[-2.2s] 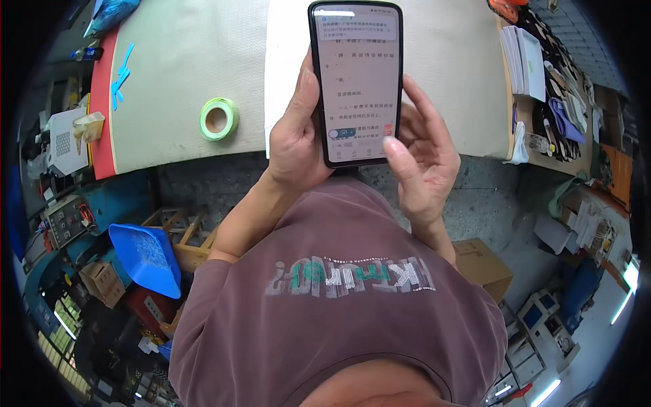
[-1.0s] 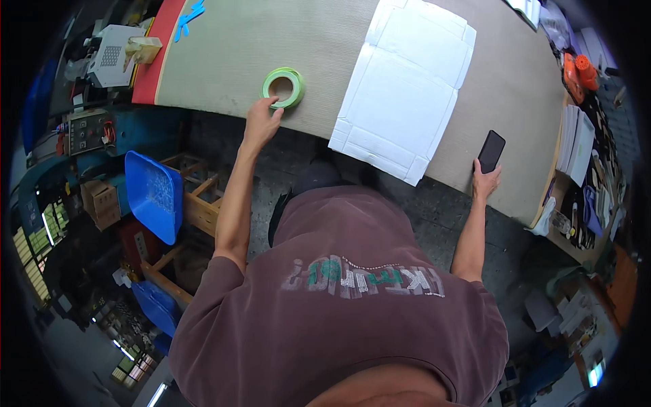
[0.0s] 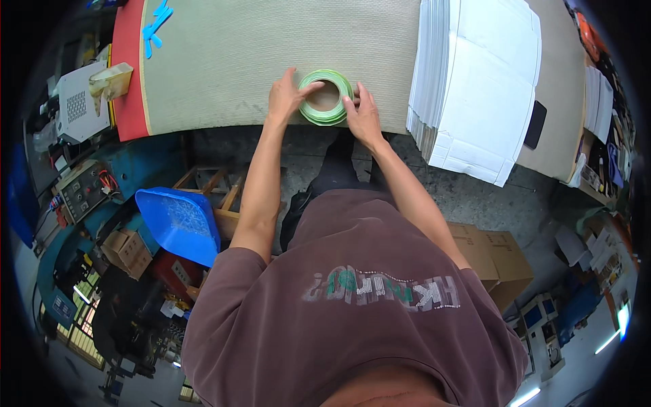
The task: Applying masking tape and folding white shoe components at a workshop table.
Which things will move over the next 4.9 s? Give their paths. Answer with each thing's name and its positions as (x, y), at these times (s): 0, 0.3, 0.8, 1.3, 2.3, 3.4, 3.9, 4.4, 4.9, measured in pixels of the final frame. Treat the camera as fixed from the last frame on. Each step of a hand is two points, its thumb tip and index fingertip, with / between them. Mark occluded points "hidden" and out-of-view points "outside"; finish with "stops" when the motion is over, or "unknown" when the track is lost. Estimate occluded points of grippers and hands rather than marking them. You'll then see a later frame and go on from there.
roll of green tape: (324, 97) (327, 93) (327, 90) (303, 71) (317, 76) stops
long green tape strip: hidden hidden (323, 128) (355, 105) (456, 243) (457, 276) (448, 225) (399, 221) (398, 216)
thin white backing strip: hidden hidden hidden hidden hidden hidden (422, 171) (339, 88) (326, 59)
left hand: (304, 83)/(297, 69) (314, 92)/(309, 82) (316, 76)/(320, 58) (298, 85)/(305, 71) (409, 242)/(452, 230) (456, 273)/(462, 258) (423, 151)/(430, 150) (357, 38)/(382, 29) (343, 134)/(344, 133)
right hand: (347, 99)/(359, 86) (355, 110)/(364, 108) (344, 126)/(350, 117) (372, 107)/(371, 103) (432, 243)/(432, 239) (455, 287)/(464, 282) (461, 236)/(452, 233) (440, 260)/(434, 258) (437, 262)/(429, 264)

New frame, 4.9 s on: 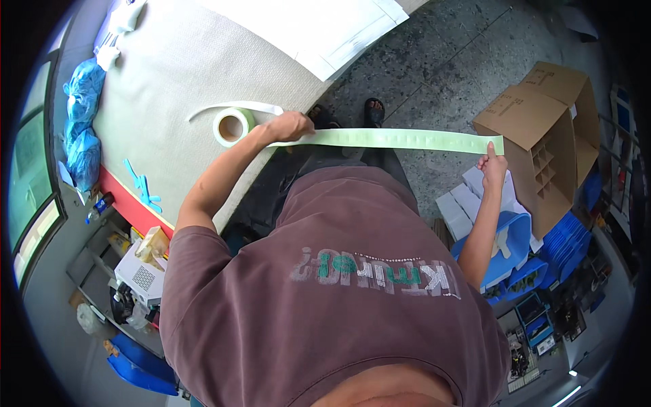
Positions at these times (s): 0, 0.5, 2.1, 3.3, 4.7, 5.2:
roll of green tape: (234, 126) (234, 126) (234, 126) (234, 126) (203, 126) (206, 133)
long green tape strip: (412, 139) (422, 176) (364, 149) (331, 115) (467, 157) (528, 106)
thin white backing strip: (239, 105) (200, 104) (179, 99) (153, 114) stops
left hand: (306, 130)/(309, 129) (162, 105)/(152, 107) (187, 82)/(186, 82) (315, 137)/(328, 110) (244, 139)/(239, 113) (419, 141)/(416, 101)
right hand: (489, 142)/(486, 151) (507, 215)/(504, 221) (400, 137)/(399, 148) (343, 102)/(335, 116) (512, 153)/(501, 157) (574, 131)/(576, 111)

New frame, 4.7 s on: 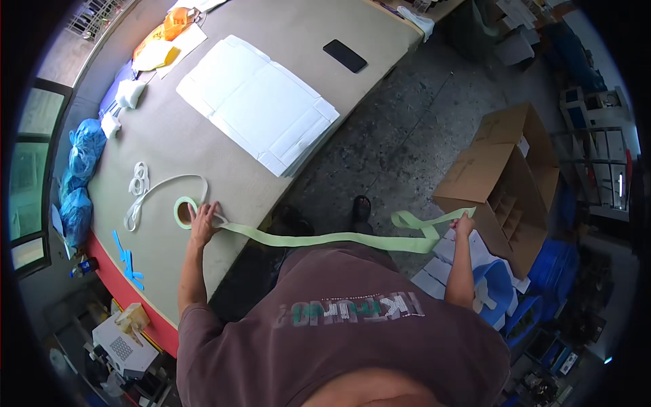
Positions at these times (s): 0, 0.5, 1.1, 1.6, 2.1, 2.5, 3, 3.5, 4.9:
long green tape strip: (425, 226) (446, 154) (486, 160) (516, 185) (543, 174) (515, 183) (516, 170) (473, 152) (517, 148)
left hand: (221, 229)/(217, 205) (366, 217)/(358, 182) (433, 190)/(430, 187) (401, 202)/(406, 199) (431, 186)/(432, 182) (413, 174)/(412, 169) (156, 196)/(148, 192) (98, 74)/(96, 74) (462, 166)/(463, 177)
right hand: (466, 208)/(458, 215) (495, 154)/(492, 136) (527, 148)/(522, 130) (594, 148)/(592, 132) (592, 147)/(588, 125) (593, 163)/(589, 139) (564, 130)/(557, 112) (541, 104)/(533, 86) (581, 110)/(577, 94)

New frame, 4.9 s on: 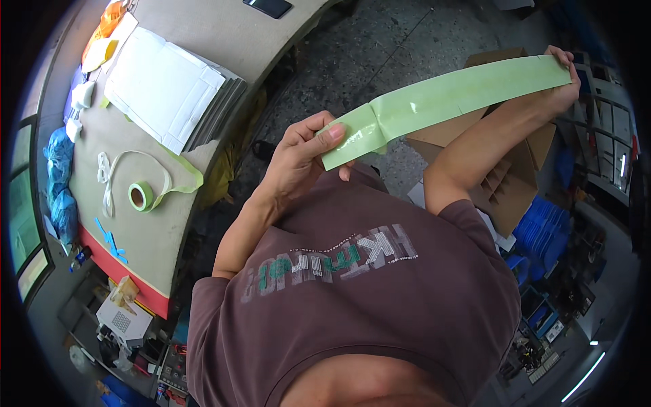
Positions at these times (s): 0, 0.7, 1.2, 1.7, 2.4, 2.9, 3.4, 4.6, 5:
long green tape strip: (442, 97) (389, 92) (227, 216) (194, 206) (145, 193) (107, 224) (125, 152) (91, 213) (113, 173)
flat white cardboard blank: (163, 90) (163, 90) (163, 90) (163, 90) (163, 90) (163, 90) (193, 8) (201, 8) hidden
flat white cardboard blank: hidden hidden hidden hidden hidden hidden (139, 90) (139, 90) (185, 11)
small green tape piece: hidden hidden hidden hidden (129, 92) (173, 67) outside (196, 7) hidden
small green tape piece: hidden hidden hidden hidden hidden hidden hidden (166, 73) outside
left hand: (342, 129)/(347, 143) (221, 177)/(227, 174) (234, 197)/(202, 177) (186, 211)/(192, 204) (147, 189)/(149, 182) (112, 221)/(102, 217) (119, 164)/(120, 158) (88, 229)/(87, 212) (106, 182)/(108, 177)

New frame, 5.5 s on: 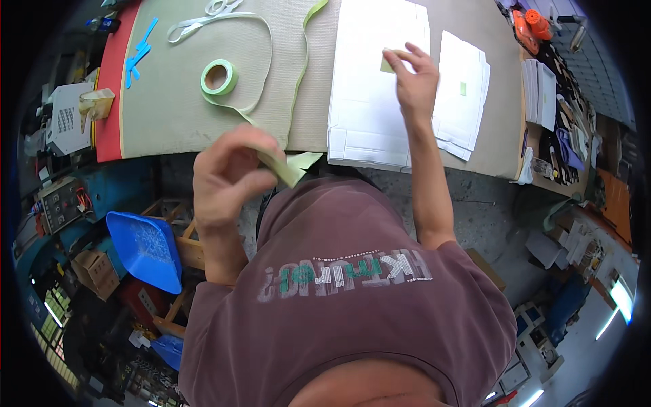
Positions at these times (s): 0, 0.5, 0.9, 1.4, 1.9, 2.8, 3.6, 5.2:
long green tape strip: (286, 168) (239, 160) (336, 142) (252, 236) (259, 175) (272, 178) (297, 161) (315, 141)
flat white cardboard blank: (376, 79) (376, 79) (462, 88) (469, 85) (469, 85) (469, 85) (469, 85) hidden
flat white cardboard blank: hidden hidden (376, 74) (376, 74) (376, 74) (509, 147) (477, 101) (473, 77)
small green tape piece: (389, 63) (380, 64) (469, 83) (471, 82) (471, 82) hidden hidden hidden
small green tape piece: hidden hidden hidden (380, 71) (381, 70) hidden (485, 107) (477, 78)
left hand: (273, 173)/(268, 141) (245, 166)/(251, 148) (322, 126)/(322, 117) (209, 251)/(188, 188) (231, 176)/(248, 162) (229, 148)/(233, 130) (271, 146)/(272, 137) (306, 118)/(306, 107)
right hand: (388, 66)/(402, 61) (387, 59)/(425, 67) (467, 61)/(468, 52) (379, 57)/(403, 62) (388, 60)/(420, 70) (507, 125)/(483, 100) (503, 94)/(490, 94) (350, 167)/(352, 151)

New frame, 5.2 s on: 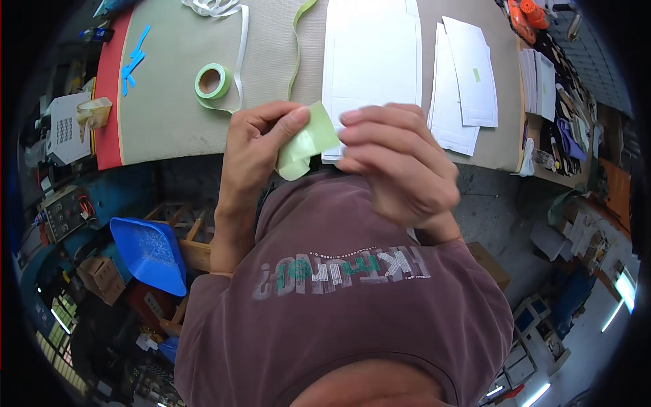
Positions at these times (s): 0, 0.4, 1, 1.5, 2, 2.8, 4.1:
long green tape strip: (308, 139) (249, 162) (326, 147) (262, 158) (326, 134) (200, 252) (261, 154)
flat white cardboard blank: hidden hidden (374, 73) (374, 73) (459, 75) (470, 69) hidden
small green tape piece: hidden (385, 69) (478, 88) (478, 88) hidden hidden hidden
small green tape piece: hidden hidden hidden (382, 69) (464, 67) (473, 68) hidden
small green tape piece: hidden hidden hidden hidden hidden (380, 60) (488, 64)
left hand: (299, 117)/(299, 105) (233, 180)/(224, 123) (313, 126)/(314, 112) (244, 176)/(229, 108) (314, 133)/(312, 115) (146, 246)/(142, 222) (226, 147)/(221, 95)
right hand: (341, 167)/(343, 150) (386, 62)/(419, 67) (349, 133)/(342, 108) (381, 56)/(417, 64) (482, 64)/(505, 73) (388, 59)/(418, 65) (393, 56)/(424, 63)

